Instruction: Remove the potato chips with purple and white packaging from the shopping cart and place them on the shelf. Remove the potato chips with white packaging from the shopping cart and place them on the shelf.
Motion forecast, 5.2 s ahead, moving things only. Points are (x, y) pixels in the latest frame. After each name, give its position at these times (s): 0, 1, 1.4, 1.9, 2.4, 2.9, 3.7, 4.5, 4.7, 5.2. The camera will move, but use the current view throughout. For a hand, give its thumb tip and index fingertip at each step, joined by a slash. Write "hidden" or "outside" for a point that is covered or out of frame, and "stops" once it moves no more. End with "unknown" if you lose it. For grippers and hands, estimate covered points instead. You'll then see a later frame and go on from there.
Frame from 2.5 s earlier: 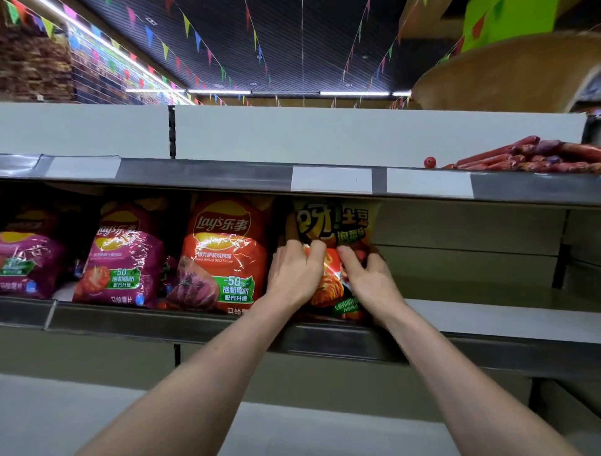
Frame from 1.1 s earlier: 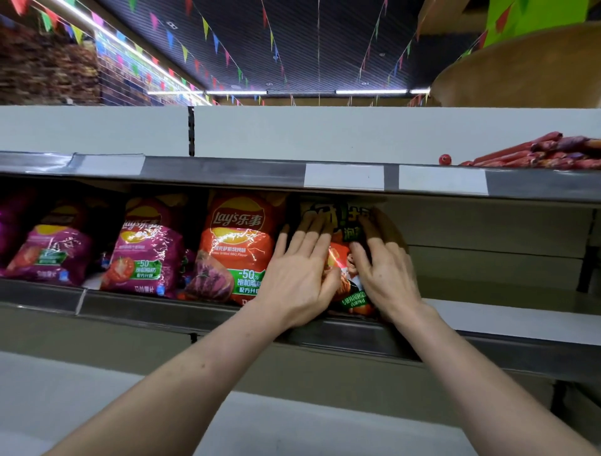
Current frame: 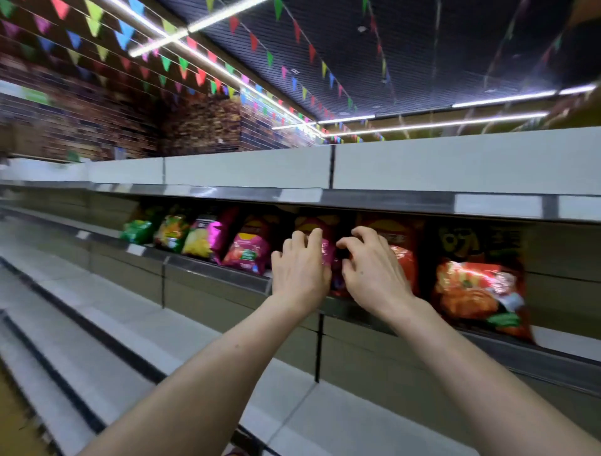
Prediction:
left hand: (327, 255)/(318, 223) (68, 272)/(62, 245) outside outside outside outside outside outside outside outside
right hand: (346, 257)/(339, 238) (65, 271)/(70, 257) outside outside outside outside outside outside outside outside

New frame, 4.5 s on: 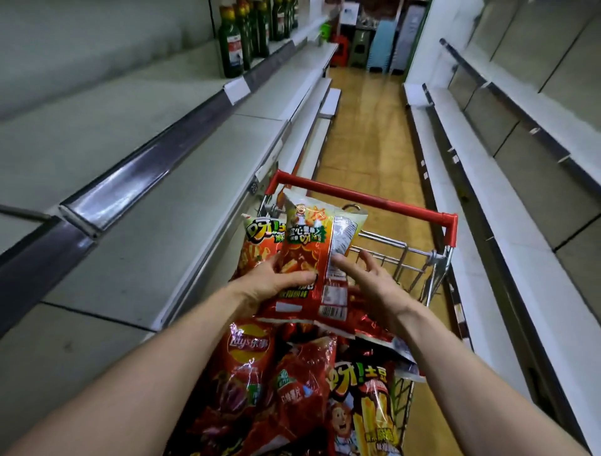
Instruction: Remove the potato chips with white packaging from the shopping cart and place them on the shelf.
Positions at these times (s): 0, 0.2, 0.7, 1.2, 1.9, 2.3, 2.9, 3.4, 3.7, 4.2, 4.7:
orange and white potato chip bag: (311, 263) (310, 261) (306, 272) (301, 250) (307, 250) (319, 213) (303, 251) (311, 260) (311, 253) (395, 225) hidden
orange and white potato chip bag: (262, 244) (262, 244) (262, 244) (262, 244) (262, 244) (262, 244) (262, 244) (261, 250) (263, 244) (325, 216) outside
left hand: (321, 283)/(304, 260) (316, 284)/(307, 267) (310, 265)/(303, 266) (278, 204)/(299, 248) (316, 246)/(316, 259) (316, 230)/(323, 239) (287, 235)/(288, 237) (282, 261)/(252, 262) (283, 251)/(272, 257) (363, 223)/(337, 219) outside
right hand: (327, 260)/(355, 246) (311, 249)/(321, 247) (327, 241)/(321, 263) (321, 277)/(329, 243) (330, 234)/(314, 257) (332, 214)/(317, 229) (308, 261)/(314, 251) (315, 251)/(319, 255) (320, 232)/(317, 249) (411, 190)/(387, 211) unknown

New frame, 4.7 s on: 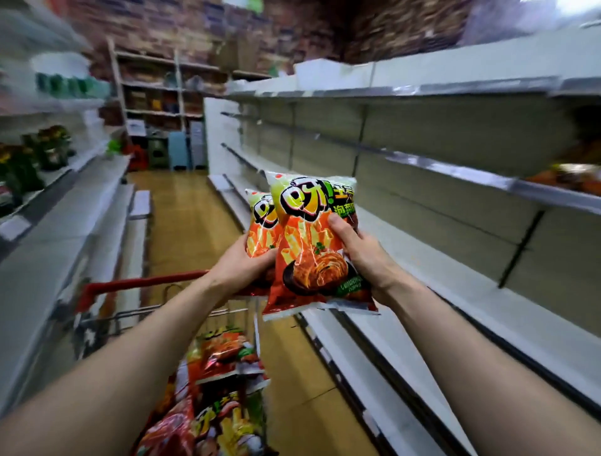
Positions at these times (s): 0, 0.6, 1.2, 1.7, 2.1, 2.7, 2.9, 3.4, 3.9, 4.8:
orange and white potato chip bag: (316, 244) outside hidden hidden hidden hidden hidden hidden hidden hidden
orange and white potato chip bag: (265, 237) (591, 221) outside hidden hidden hidden hidden hidden hidden hidden
left hand: (287, 252)/(270, 239) outside/(541, 212) outside unknown
right hand: (326, 218)/(319, 231) outside unknown

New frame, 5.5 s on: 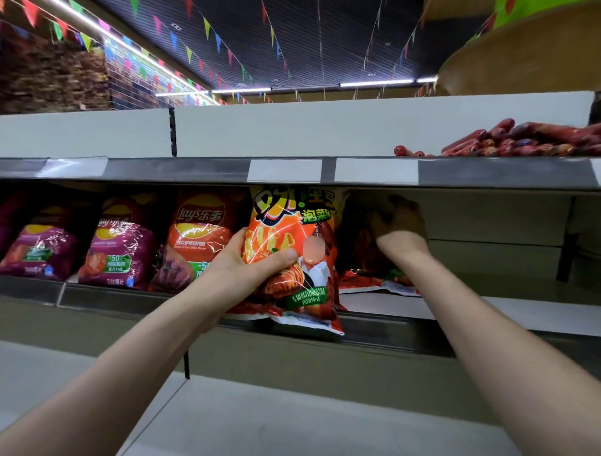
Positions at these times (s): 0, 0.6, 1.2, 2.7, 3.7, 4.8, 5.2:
orange and white potato chip bag: (294, 248) (294, 248) (294, 248) (294, 248) (294, 248) (306, 246) (310, 245)
orange and white potato chip bag: (292, 259) (387, 274) (384, 252) (386, 249) (389, 249) (388, 252) (397, 253)
left hand: (296, 251)/(275, 227) (368, 235)/(329, 224) (372, 242)/(359, 245) (383, 243)/(372, 257) (343, 265)/(349, 242) (323, 263)/(323, 228) (325, 260)/(317, 223)
right hand: (369, 210)/(385, 208) (390, 229)/(392, 248) (393, 238)/(391, 255) (395, 243)/(408, 214) (377, 268)/(374, 232) (374, 287)/(354, 254) (355, 281)/(345, 252)

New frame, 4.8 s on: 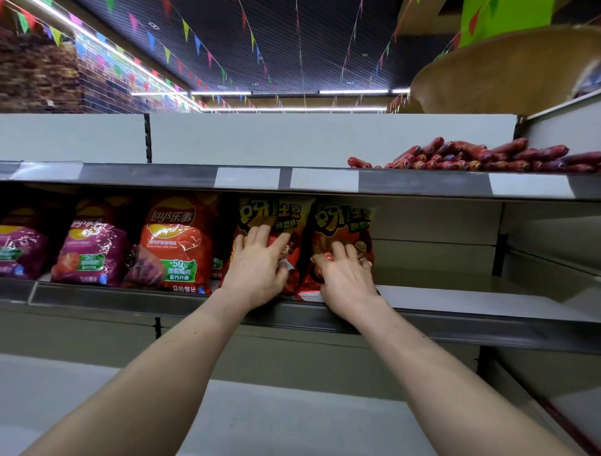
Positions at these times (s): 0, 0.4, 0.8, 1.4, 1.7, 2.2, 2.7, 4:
left hand: (285, 260)/(286, 229) (286, 256)/(280, 223) (140, 291)/(134, 265) outside unknown
right hand: (330, 280)/(315, 251) (311, 274)/(304, 249) (176, 306)/(169, 286) outside unknown

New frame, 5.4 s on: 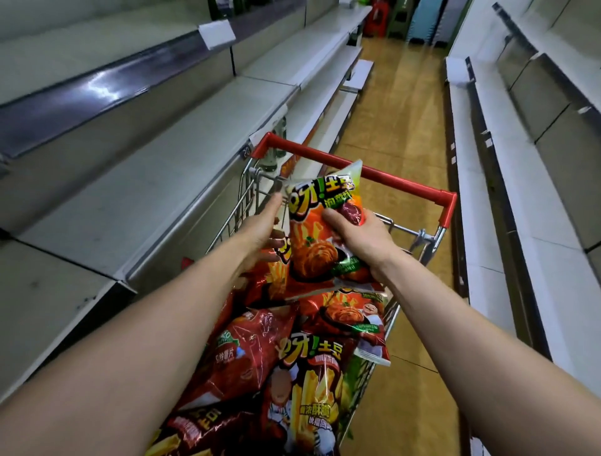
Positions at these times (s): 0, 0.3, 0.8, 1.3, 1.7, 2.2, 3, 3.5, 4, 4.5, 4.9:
orange and white potato chip bag: (326, 232) (327, 241) (327, 235) (332, 216) (482, 244) hidden hidden hidden hidden hidden hidden
orange and white potato chip bag: (270, 275) (278, 257) (278, 243) (265, 221) (291, 353) hidden hidden hidden hidden hidden hidden
left hand: (288, 192)/(287, 218) (294, 264)/(251, 237) (294, 244)/(260, 232) (301, 209)/(281, 206) (431, 224)/(385, 255) unknown
right hand: (322, 208)/(331, 213) (321, 225)/(341, 219) (325, 215)/(338, 214) (349, 184)/(335, 214) outside/(474, 197) unknown

